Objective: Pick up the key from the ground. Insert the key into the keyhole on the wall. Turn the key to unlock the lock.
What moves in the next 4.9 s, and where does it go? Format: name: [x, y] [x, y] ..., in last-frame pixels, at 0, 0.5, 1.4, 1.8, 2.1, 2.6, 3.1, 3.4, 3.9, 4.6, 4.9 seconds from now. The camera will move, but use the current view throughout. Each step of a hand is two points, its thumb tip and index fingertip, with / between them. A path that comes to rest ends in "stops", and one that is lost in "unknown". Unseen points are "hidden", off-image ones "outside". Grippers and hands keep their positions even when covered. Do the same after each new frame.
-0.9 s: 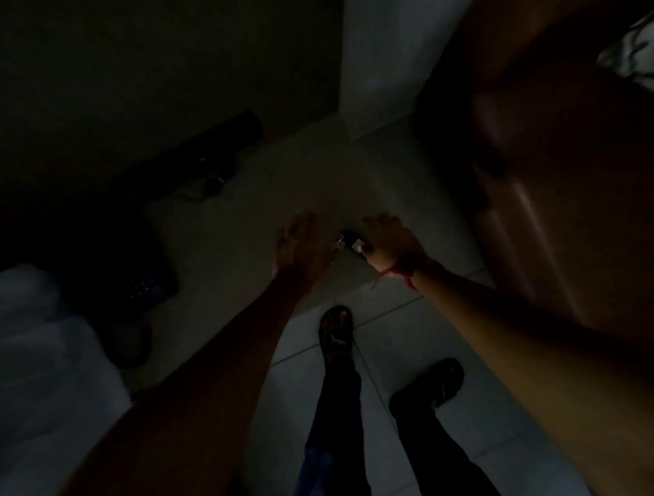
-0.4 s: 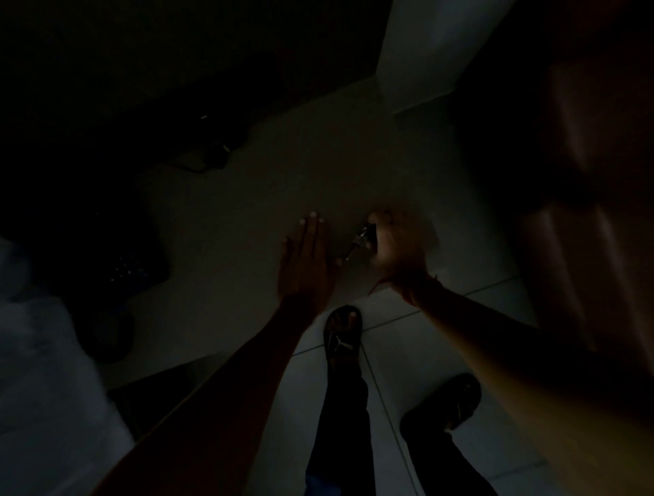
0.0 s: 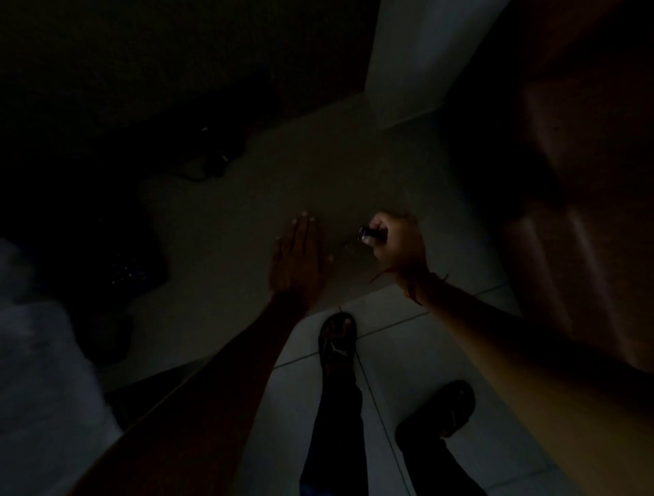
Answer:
key with black tag: [368, 235] [645, 9] hidden hidden hidden hidden hidden hidden hidden hidden hidden
left hand: [326, 254]/[308, 217] [458, 33]/outside unknown
right hand: [366, 238]/[372, 233] [604, 40]/outside unknown

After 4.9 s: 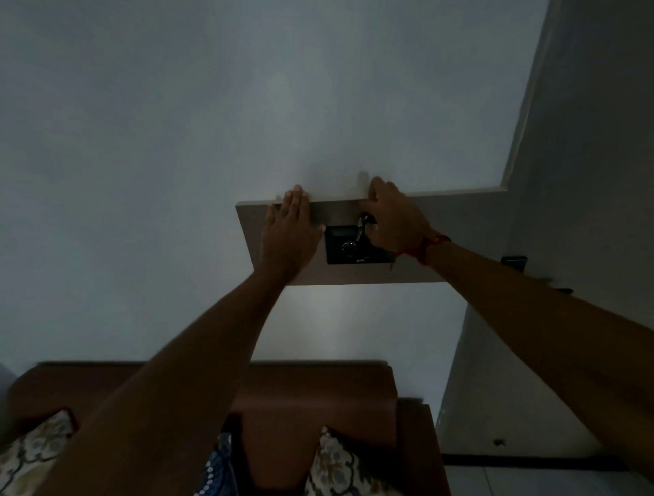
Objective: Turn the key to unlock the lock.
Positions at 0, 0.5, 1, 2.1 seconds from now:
right hand: [370, 223]/[369, 213] [355, 221]/[355, 222] [368, 228]/[361, 204] [380, 227]/[374, 218]

